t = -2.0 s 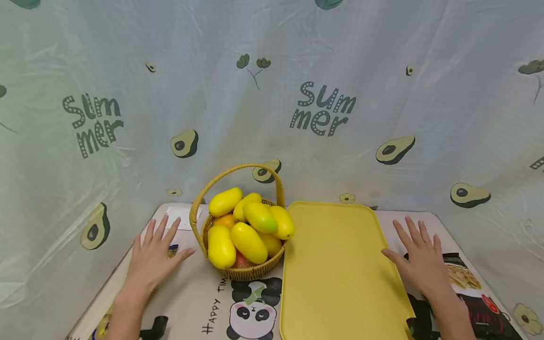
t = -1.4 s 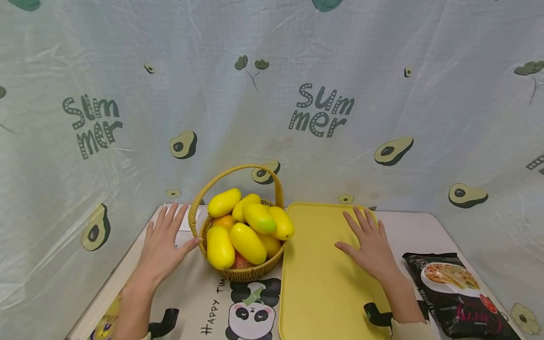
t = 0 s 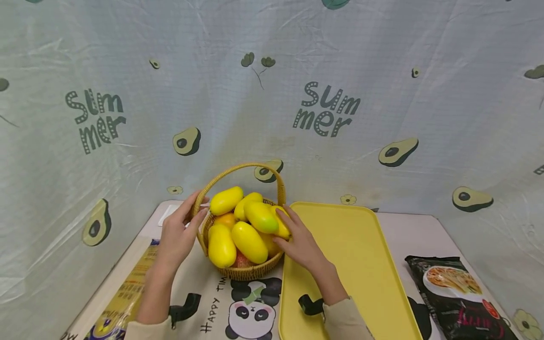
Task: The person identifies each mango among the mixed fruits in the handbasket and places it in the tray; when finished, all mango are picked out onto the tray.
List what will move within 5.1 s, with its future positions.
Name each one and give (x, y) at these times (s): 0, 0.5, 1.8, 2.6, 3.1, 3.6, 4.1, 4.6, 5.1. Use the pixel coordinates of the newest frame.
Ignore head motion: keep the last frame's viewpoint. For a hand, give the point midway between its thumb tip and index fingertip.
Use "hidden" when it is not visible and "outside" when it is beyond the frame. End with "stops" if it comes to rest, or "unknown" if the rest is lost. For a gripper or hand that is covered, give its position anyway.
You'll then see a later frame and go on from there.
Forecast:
yellow mango: (282, 222) (283, 222) (306, 225) (300, 219) stops
yellow mango with greenish tip: (261, 217) (261, 217) (261, 217) (261, 217) (261, 217) (261, 217) (270, 219) (268, 219) (277, 214)
right hand: (271, 224) (276, 222) (306, 225) (298, 225) (301, 219) (285, 215) (271, 220) (272, 219) (284, 214)

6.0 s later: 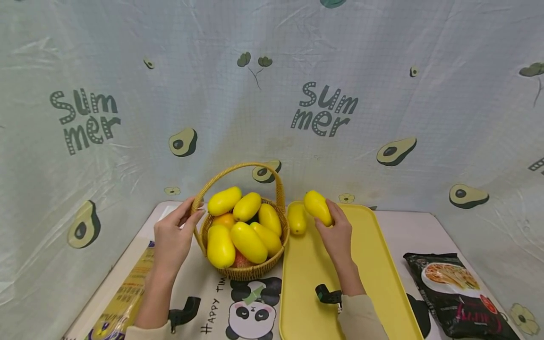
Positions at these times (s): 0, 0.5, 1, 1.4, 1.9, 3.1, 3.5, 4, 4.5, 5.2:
yellow mango with greenish tip: (318, 208) (320, 218) stops
yellow mango: (249, 243) (249, 243) (249, 243) (249, 243) (249, 243) (249, 243) (250, 244) (256, 239) (297, 219) (340, 219)
right hand: (318, 209) (319, 217) (316, 221) (317, 222) (318, 219) (251, 241) (245, 244) (254, 237) (295, 217) (340, 218)

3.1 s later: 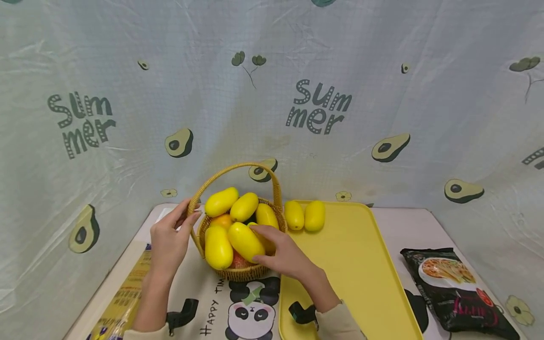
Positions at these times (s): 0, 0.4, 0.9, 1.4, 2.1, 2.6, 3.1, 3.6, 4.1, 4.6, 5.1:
yellow mango: (246, 243) (247, 244) (253, 238) (294, 217) (337, 216) stops
right hand: (248, 241) (243, 244) (251, 237) (292, 216) (337, 216) (333, 215) (333, 215) (311, 209) (264, 227) (254, 236) (255, 234)

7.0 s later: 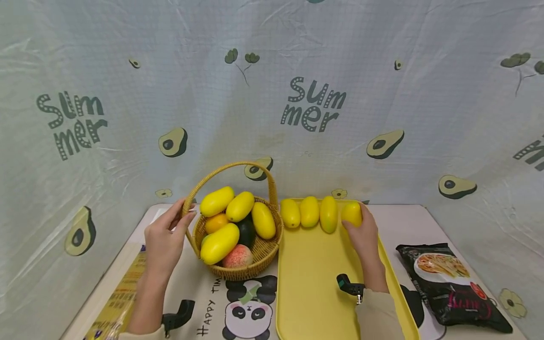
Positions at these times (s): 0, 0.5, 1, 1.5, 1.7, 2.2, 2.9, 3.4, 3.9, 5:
right hand: (351, 211) (351, 218) (351, 218) (349, 216) (350, 217) (345, 215) (291, 217) (244, 239) (209, 252) (216, 251)

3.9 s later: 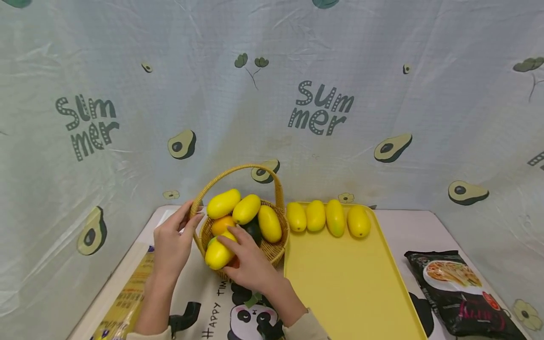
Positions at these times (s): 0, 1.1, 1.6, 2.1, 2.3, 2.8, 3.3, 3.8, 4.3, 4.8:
yellow mango: (221, 250) (231, 248) (247, 244) (282, 236) (296, 235) (304, 248) stops
right hand: (216, 253) (223, 253) (243, 247) (277, 240) (292, 239) (301, 249) (293, 253) (291, 251) (278, 241) (254, 225)

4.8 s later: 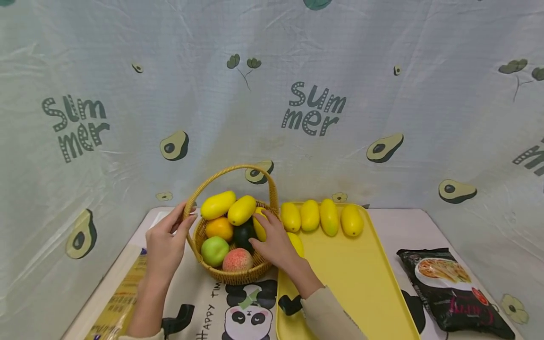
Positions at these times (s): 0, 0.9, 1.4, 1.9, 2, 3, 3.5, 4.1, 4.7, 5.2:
yellow mango: (241, 210) (238, 213) (250, 219) (253, 224) (255, 224) (294, 230) (310, 240) (312, 244) (312, 245) (318, 240)
right hand: (248, 226) (229, 216) (242, 219) (246, 226) (248, 227) (290, 236) (306, 243) (307, 250) (305, 249) (279, 241)

